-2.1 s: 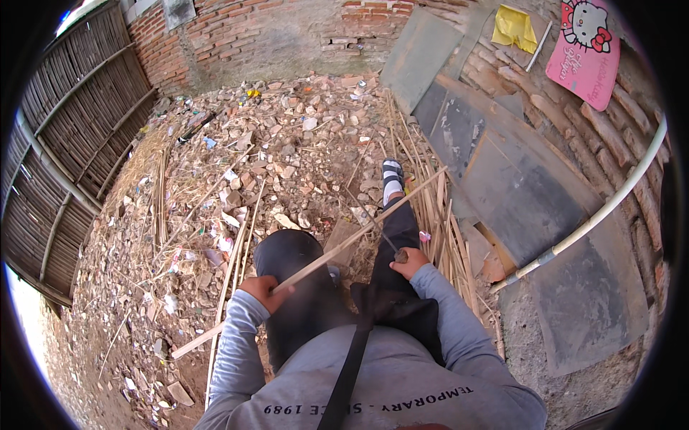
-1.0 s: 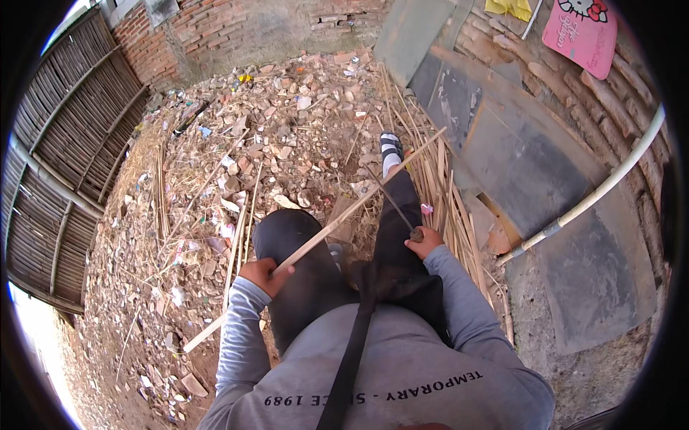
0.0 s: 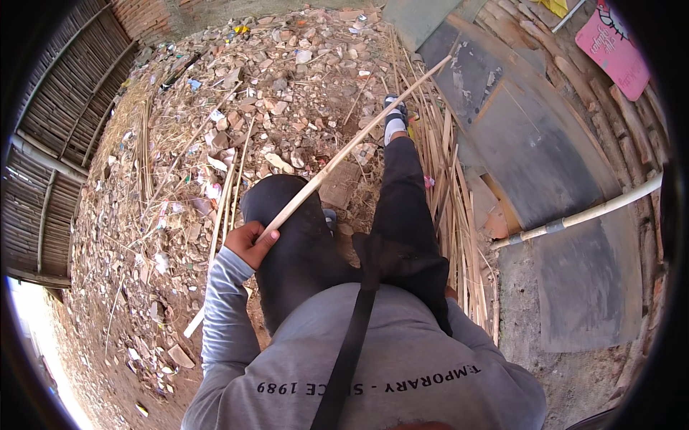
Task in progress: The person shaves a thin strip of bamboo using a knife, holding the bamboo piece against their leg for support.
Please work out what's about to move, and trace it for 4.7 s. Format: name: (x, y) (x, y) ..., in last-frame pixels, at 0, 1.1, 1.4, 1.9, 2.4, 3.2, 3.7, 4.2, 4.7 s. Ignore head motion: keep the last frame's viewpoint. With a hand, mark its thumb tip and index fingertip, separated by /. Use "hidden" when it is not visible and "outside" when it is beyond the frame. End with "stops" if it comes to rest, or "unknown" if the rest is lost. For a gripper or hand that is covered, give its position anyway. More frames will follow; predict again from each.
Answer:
long pale bamboo strip: (313, 184) (303, 184) (304, 184) (305, 180) (302, 177) stops
right hand: (436, 285)/(440, 287) (445, 283)/(450, 278) (444, 285)/(450, 279) (444, 283)/(452, 278) (442, 287)/(451, 282) (439, 284)/(449, 281) (434, 283)/(442, 281) (435, 281)/(442, 282) (438, 288)/(447, 283)

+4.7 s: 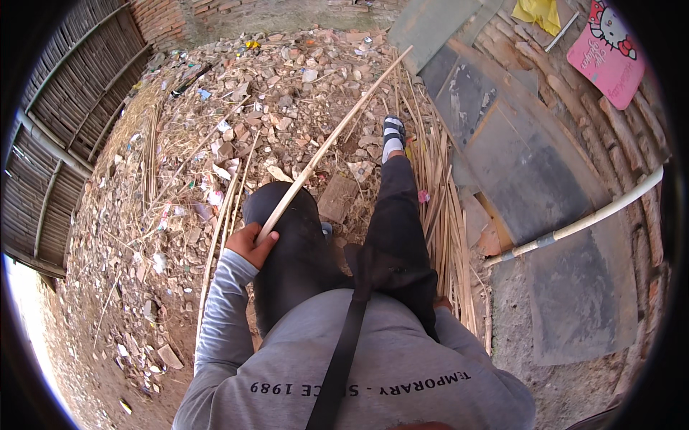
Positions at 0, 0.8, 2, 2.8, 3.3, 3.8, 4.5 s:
long knife with dark handle: hidden hidden hidden hidden hidden (441, 289) (469, 294)
right hand: (429, 304)/(439, 300) (428, 303)/(437, 299) (428, 305)/(437, 299) (437, 309)/(444, 302) (435, 307)/(437, 307) (444, 306)/(453, 303) (446, 322)/(450, 322)

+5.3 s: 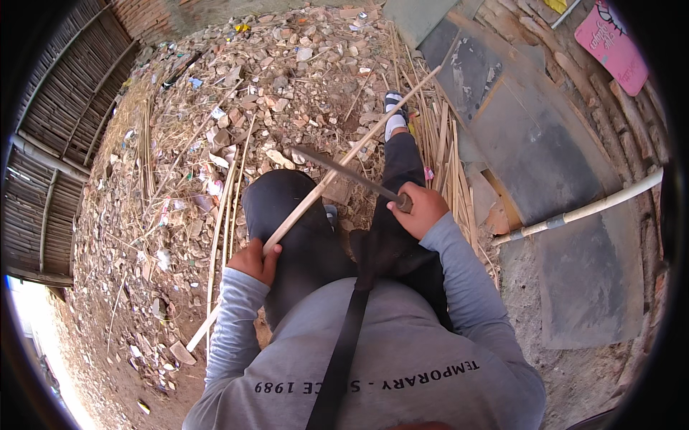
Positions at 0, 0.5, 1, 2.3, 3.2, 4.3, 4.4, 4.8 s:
long pale bamboo strip: (313, 195) (312, 199) (302, 209) (305, 201) stops
long knife with dark handle: (355, 177) (343, 163) (355, 176) (361, 147) (368, 151) (373, 155) stops
right hand: (394, 205)/(407, 197) (380, 184)/(389, 173) (372, 195)/(378, 180) (390, 182)/(399, 174) (383, 184)/(393, 174) (382, 194)/(395, 179) stops

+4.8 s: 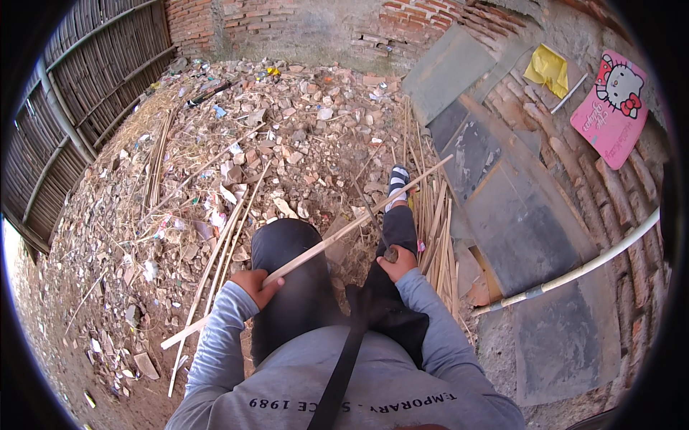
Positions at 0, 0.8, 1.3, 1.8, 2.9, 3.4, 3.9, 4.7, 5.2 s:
long knife with dark handle: (376, 223) (354, 227) (362, 222) (360, 227) (366, 222) (366, 224) (368, 227) stops

